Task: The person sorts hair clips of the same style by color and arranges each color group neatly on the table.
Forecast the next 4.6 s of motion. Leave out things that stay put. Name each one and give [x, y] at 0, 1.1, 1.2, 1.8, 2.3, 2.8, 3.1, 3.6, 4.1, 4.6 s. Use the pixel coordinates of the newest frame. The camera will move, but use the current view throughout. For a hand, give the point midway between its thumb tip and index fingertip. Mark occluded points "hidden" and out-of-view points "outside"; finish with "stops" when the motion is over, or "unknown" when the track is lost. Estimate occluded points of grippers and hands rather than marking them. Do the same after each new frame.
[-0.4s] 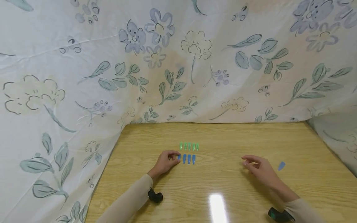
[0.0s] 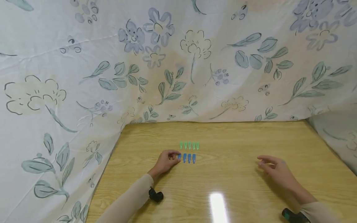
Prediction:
blue hair clip: [282, 164] [282, 164] [281, 164] [281, 163] [278, 164] [272, 164] [266, 161] [251, 156] [238, 156] [224, 156]
right hand: [260, 161] [285, 164] [284, 164] [282, 161] [277, 163] [272, 165] [266, 162] [251, 156] [238, 155] [224, 155]

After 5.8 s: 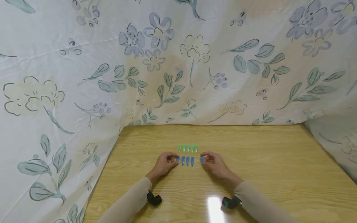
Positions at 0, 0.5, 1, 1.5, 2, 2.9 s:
right hand: [203, 160] [198, 160] [198, 161] [197, 162] stops

